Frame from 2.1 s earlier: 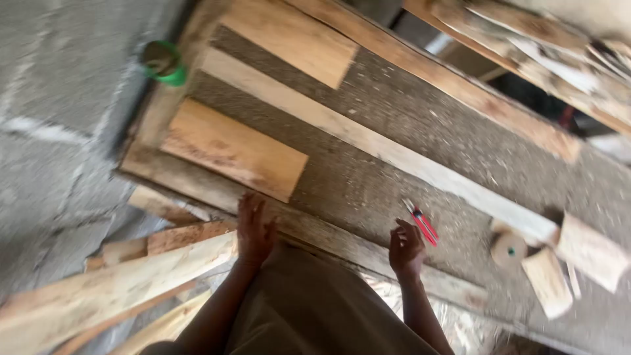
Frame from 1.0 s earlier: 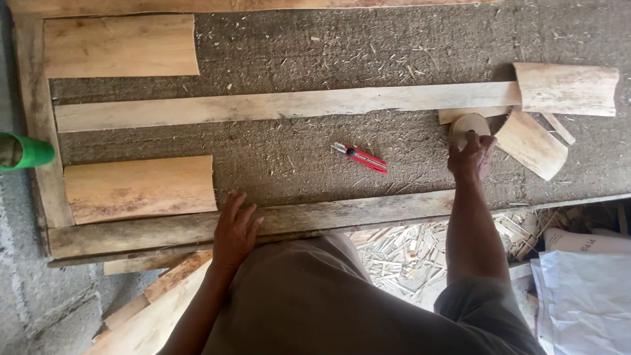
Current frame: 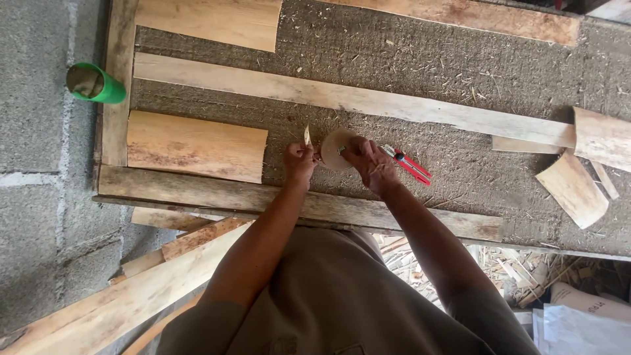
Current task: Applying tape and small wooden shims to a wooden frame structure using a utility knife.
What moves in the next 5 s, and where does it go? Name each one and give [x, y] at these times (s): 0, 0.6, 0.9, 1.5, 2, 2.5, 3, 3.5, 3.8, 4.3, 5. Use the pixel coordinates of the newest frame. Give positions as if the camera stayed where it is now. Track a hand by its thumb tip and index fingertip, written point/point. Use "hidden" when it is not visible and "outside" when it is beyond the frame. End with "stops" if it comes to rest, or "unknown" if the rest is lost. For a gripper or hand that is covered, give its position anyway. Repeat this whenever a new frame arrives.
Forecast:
brown paper tape roll: [340, 150] [355, 138] [355, 138] [355, 138] [355, 138] [355, 138] [355, 138] [355, 138] [355, 138] [351, 135] [377, 140]
red utility knife: [408, 165] [408, 165] [397, 158] [388, 179] [371, 173] [366, 171] [362, 173] [369, 176] [372, 172] [357, 123] [391, 122]
left hand: [311, 145]/[309, 145] [311, 151]/[309, 146] [306, 163]/[306, 164] [346, 168]/[349, 163] [351, 167]/[357, 157] [349, 167]/[354, 159] [341, 166]/[350, 152] [329, 154]/[334, 151] [322, 152]/[323, 153] [319, 161]/[320, 165] [325, 157]/[324, 160]
right hand: [358, 162]/[341, 153] [385, 162]/[385, 141] [401, 164]/[404, 160] [390, 169]/[393, 161] [380, 178]/[373, 169] [379, 175]/[366, 167] [377, 179]/[361, 169] [383, 184]/[370, 176] [380, 180]/[373, 171] [361, 135]/[357, 120] [378, 139]/[398, 127]

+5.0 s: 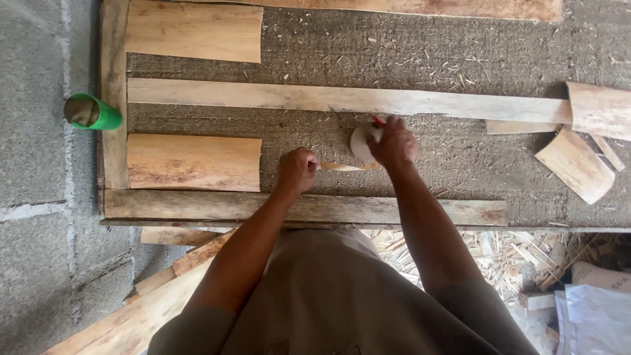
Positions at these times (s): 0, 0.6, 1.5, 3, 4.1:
brown paper tape roll: [368, 142] [422, 134] [427, 127] stops
red utility knife: [380, 123] [420, 138] [389, 152] [367, 169] [382, 173]
left hand: [317, 164]/[317, 166] [350, 154]/[351, 151] [356, 161]/[360, 153] [345, 158]/[357, 147] [350, 165]/[351, 164]
right hand: [368, 141]/[388, 127] [411, 145]/[416, 148] [393, 154]/[388, 149] [376, 174]/[368, 168] [384, 178]/[381, 169]

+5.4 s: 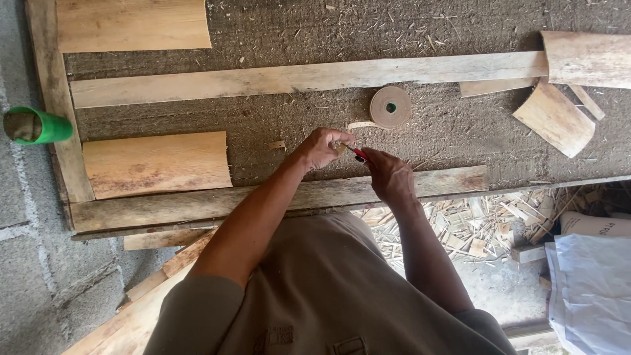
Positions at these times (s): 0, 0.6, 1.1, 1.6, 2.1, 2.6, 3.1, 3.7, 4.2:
red utility knife: [362, 155] [351, 150] [377, 161] [369, 162] [369, 158] [378, 138] [379, 131] [364, 156] [362, 155]
left hand: [343, 149]/[354, 141] [337, 148]/[348, 138] [324, 143]/[330, 141] [316, 136]/[318, 142] [329, 149]/[327, 150] [356, 159]/[355, 156] [353, 146]/[355, 142] [347, 148]/[350, 141] [347, 146]/[352, 140]
right hand: [366, 158]/[362, 153] [359, 154]/[354, 149] [382, 166]/[378, 165] [376, 166]/[372, 161] [374, 164]/[367, 155] [365, 138]/[371, 133] [373, 137]/[375, 133] [368, 159]/[365, 155] [366, 160]/[362, 157]

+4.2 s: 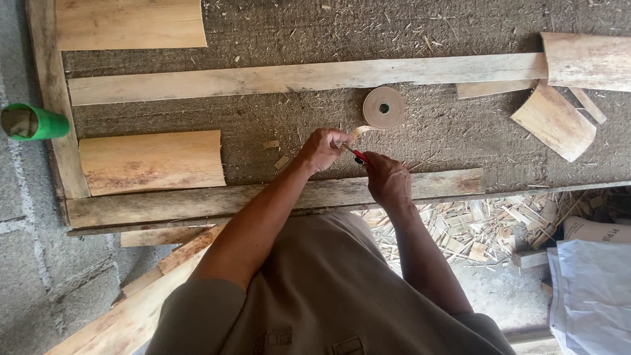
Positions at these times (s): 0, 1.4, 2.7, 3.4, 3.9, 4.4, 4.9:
red utility knife: [362, 157] [374, 160] [379, 126] [367, 152] [368, 153] [382, 159] [416, 150]
short brown tape piece: hidden [332, 151] [305, 145] [305, 145] [305, 145] hidden hidden
short brown tape piece: hidden hidden hidden hidden hidden [342, 144] [327, 157]
left hand: [347, 148]/[352, 141] [326, 142]/[325, 143] [355, 146]/[357, 142] [352, 145]/[357, 137] [350, 147]/[357, 137] [340, 149]/[343, 121] [315, 161]/[315, 158]
right hand: [365, 162]/[362, 158] [379, 165]/[374, 166] [369, 134]/[371, 132] [372, 157]/[369, 151] [373, 156]/[369, 152] [393, 167]/[383, 162] [421, 151]/[420, 146]

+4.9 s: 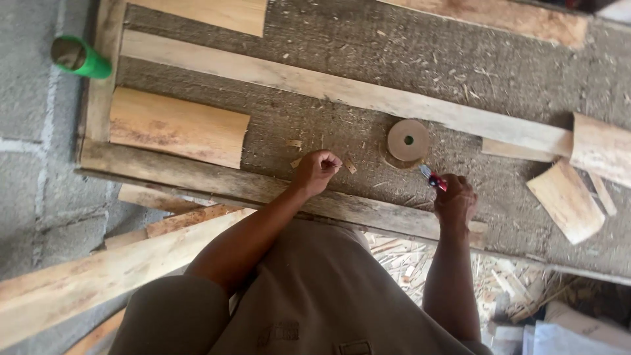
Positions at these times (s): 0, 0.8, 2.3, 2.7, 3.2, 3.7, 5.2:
red utility knife: [437, 181] [420, 204] hidden hidden hidden hidden hidden
short brown tape piece: [349, 166] [293, 162] [61, 38] [61, 37] [74, 35] [65, 30] [73, 40]
left hand: [337, 166]/[337, 164] [291, 160]/[275, 135] [54, 44]/[25, 35] [61, 41]/[42, 51] [70, 35]/[73, 55] [54, 41]/[64, 56] [58, 44]/[69, 50]
right hand: [437, 185]/[437, 181] [297, 161]/[296, 156] [66, 30]/[70, 32] [66, 24]/[66, 19] [70, 28]/[66, 16] [76, 24]/[67, 6] [80, 27]/[87, 27]

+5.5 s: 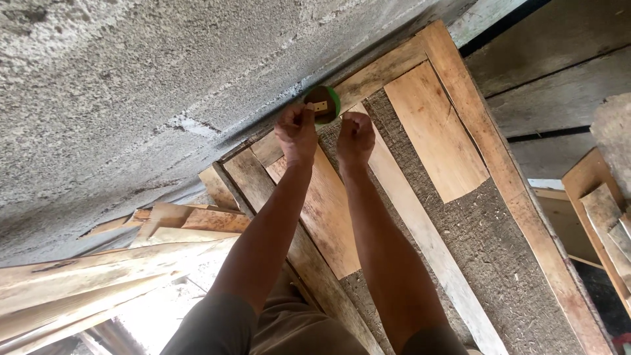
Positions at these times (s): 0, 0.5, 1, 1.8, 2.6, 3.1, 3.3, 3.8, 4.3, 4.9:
short brown tape piece: [319, 106] [315, 176] [315, 189] [350, 201] [307, 184] [302, 176] [300, 177] [301, 177] hidden hidden
left hand: [309, 105]/[309, 115] [307, 171]/[307, 176] [315, 219]/[296, 195] [315, 227]/[296, 195] [320, 225]/[298, 195] [318, 225]/[297, 193] [319, 226]/[299, 194] [317, 226]/[298, 193] stops
right hand: [348, 116]/[348, 117] [322, 168]/[320, 170] [321, 188]/[321, 189] [338, 211]/[351, 197] [314, 180]/[316, 179] [306, 170]/[311, 169] [305, 170]/[311, 170] [311, 172]/[311, 169] [303, 200]/[291, 184] [314, 193]/[306, 170]

